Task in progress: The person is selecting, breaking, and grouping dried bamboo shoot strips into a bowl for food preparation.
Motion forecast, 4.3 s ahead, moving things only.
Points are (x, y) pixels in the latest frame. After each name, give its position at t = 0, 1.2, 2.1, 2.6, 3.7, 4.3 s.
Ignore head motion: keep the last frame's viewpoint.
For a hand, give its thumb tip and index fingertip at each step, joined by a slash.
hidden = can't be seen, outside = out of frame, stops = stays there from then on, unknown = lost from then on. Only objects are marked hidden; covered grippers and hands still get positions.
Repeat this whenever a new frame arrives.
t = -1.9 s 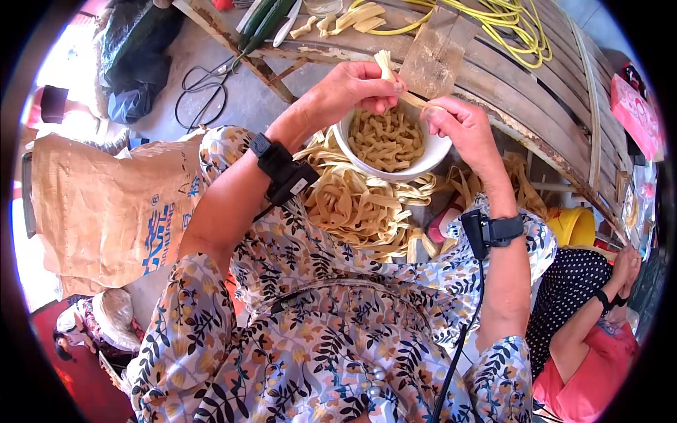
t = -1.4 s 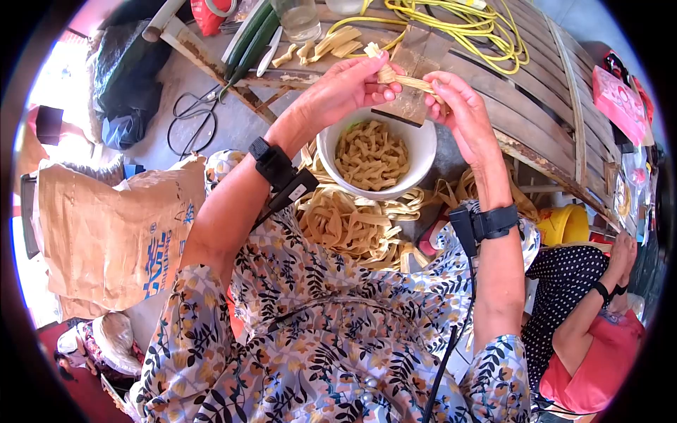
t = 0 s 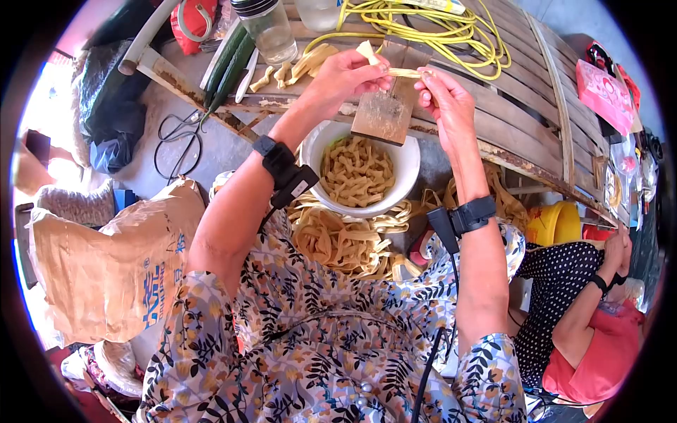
short knotted pale yellow strip: (391, 71) (366, 64) hidden hidden hidden hidden
long flat pale yellow strip: hidden hidden hidden (346, 224) (370, 163) (380, 163)
left hand: (381, 67)/(388, 66) (365, 64)/(371, 67) (347, 169)/(346, 172) (355, 181)/(352, 181) (352, 169)/(353, 170) (359, 167)/(350, 161)
right hand: (427, 76)/(421, 71) (418, 85)/(414, 83) (409, 210)/(409, 211) (349, 233)/(357, 238) (399, 168)/(393, 161) (407, 153)/(404, 161)

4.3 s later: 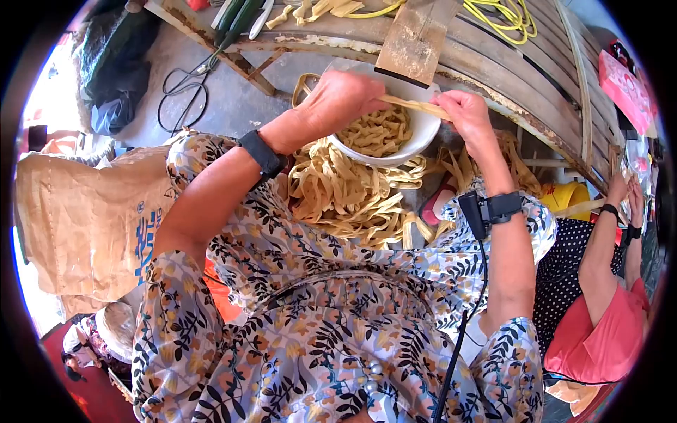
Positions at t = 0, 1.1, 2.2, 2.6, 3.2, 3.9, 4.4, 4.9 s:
long flat pale yellow strip: (404, 103) (418, 81) (427, 89) (425, 90) (418, 85) (423, 10) (425, 2) (360, 30)
left hand: (380, 103)/(371, 96) (404, 68)/(413, 77) (409, 90)/(411, 104) (404, 91)/(403, 108) (401, 82)/(404, 102) (403, 8)/(401, 16) outside/(403, 6) (382, 11)/(392, 19)
right hand: (434, 95)/(429, 105) (418, 83)/(426, 77) (463, 79)/(459, 74) (470, 81)/(465, 76) (429, 85)/(423, 79) (457, 15)/(454, 16) (455, 8)/(452, 10) (475, 38)/(456, 46)

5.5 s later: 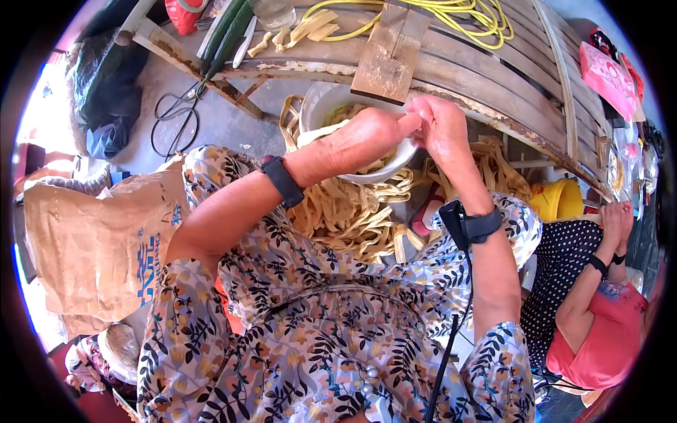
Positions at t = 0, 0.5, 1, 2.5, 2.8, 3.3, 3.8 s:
long flat pale yellow strip: (344, 127) (379, 111) (403, 119) (393, 116) (392, 113) (380, 71) (346, 60)
left hand: (398, 136)/(407, 128) (368, 98)/(371, 104) (407, 122)/(418, 137) (381, 115)/(386, 133) (382, 111)/(384, 131) (373, 70)/(372, 84) (379, 24)/(378, 33)
right hand: (416, 102)/(410, 108) (389, 143)/(373, 138) (390, 121)/(392, 96) (409, 114)/(402, 105) (415, 109)/(410, 104) (434, 59)/(422, 62) (427, 28)/(419, 29)

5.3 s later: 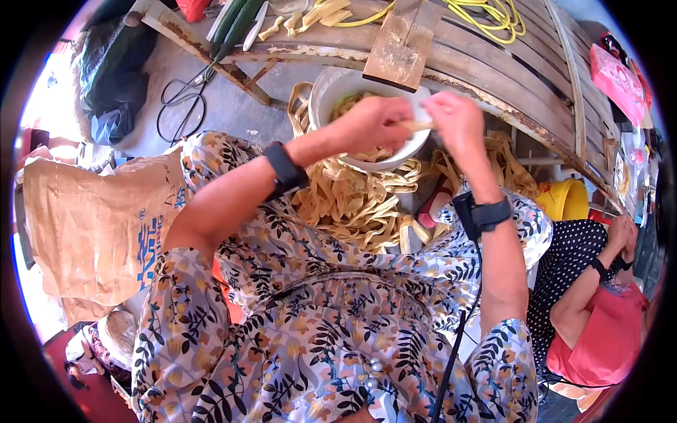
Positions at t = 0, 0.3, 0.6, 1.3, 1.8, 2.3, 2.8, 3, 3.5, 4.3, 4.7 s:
long flat pale yellow strip: (413, 126) (408, 113) (405, 106) (403, 105) (408, 95) (401, 104) (404, 100) (401, 91) (383, 55) (366, 38) (341, 84)
left hand: (408, 138)/(406, 130) (389, 77)/(391, 83) (414, 104)/(421, 131) (409, 91)/(407, 95) (410, 81)/(417, 96) (401, 103)/(407, 118) (395, 97)/(397, 115) (396, 88)/(396, 108) (393, 45)/(396, 58) (391, 19)/(391, 27) (378, 49)/(382, 51)
right hand: (429, 101)/(427, 104) (399, 139)/(387, 142) (415, 98)/(406, 81) (403, 107)/(404, 105) (452, 81)/(450, 76) (414, 99)/(408, 94) (437, 80)/(424, 88) (445, 74)/(432, 79) (468, 31)/(454, 36) (449, 30)/(441, 37) (427, 79)/(426, 88)

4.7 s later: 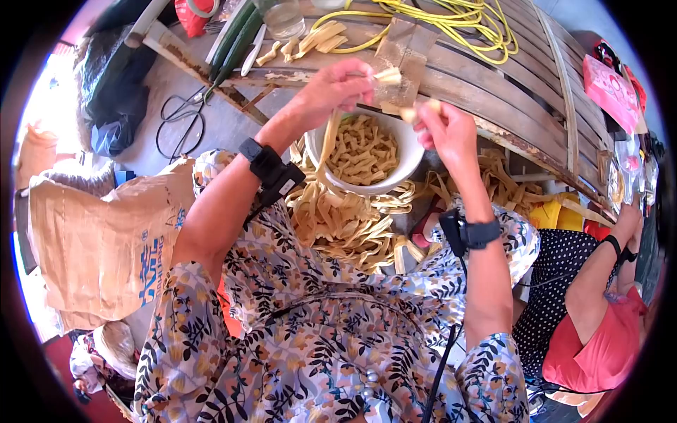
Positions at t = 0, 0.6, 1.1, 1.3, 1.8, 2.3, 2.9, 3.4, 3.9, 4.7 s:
long flat pale yellow strip: (336, 114) (374, 146) (416, 157) (402, 164) (396, 142) (399, 128) (394, 135) (396, 139) (392, 129) (368, 52)
left hand: (372, 80)/(376, 82) (399, 137)/(397, 138) (396, 152)/(400, 146) (394, 156)/(391, 147) (407, 139)/(416, 159) (393, 117)/(399, 123) (397, 122)/(401, 132) (392, 140)/(398, 156) (384, 138)/(388, 149) (380, 47)/(376, 51)
right hand: (419, 108)/(418, 117) (417, 119)/(415, 117) (410, 133)/(409, 148) (396, 163)/(396, 171) (391, 141)/(385, 134) (401, 129)/(401, 130) (423, 123)/(418, 116) (403, 132)/(401, 129) (427, 108)/(414, 111) (433, 55)/(429, 54)

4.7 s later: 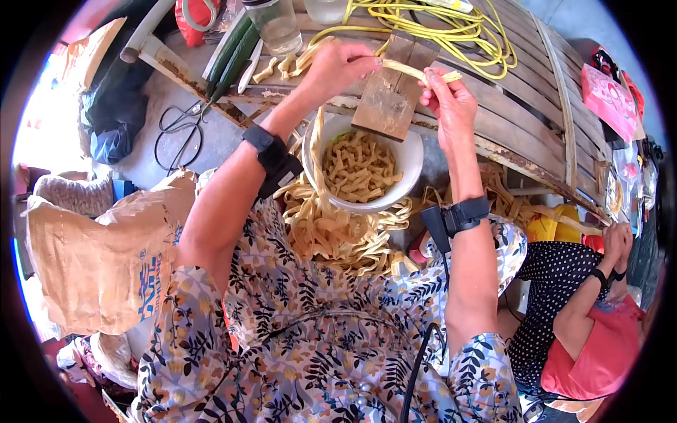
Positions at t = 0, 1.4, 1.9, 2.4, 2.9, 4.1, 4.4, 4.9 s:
long flat pale yellow strip: (365, 70) (406, 143) (404, 166) (407, 166) (407, 145) (405, 153) (405, 153) (399, 154)
left hand: (377, 65)/(374, 69) (402, 160)/(403, 151) (386, 154)/(391, 155) (409, 164)/(418, 186) (399, 136)/(403, 139) (397, 158)/(399, 172) (397, 155)/(398, 170) (409, 154)/(409, 160)
right hand: (431, 74)/(427, 72) (415, 133)/(418, 132) (389, 184)/(373, 184) (394, 169)/(390, 154) (399, 142)/(399, 153) (418, 144)/(413, 144) (417, 146)/(411, 143) (410, 143)/(406, 141)

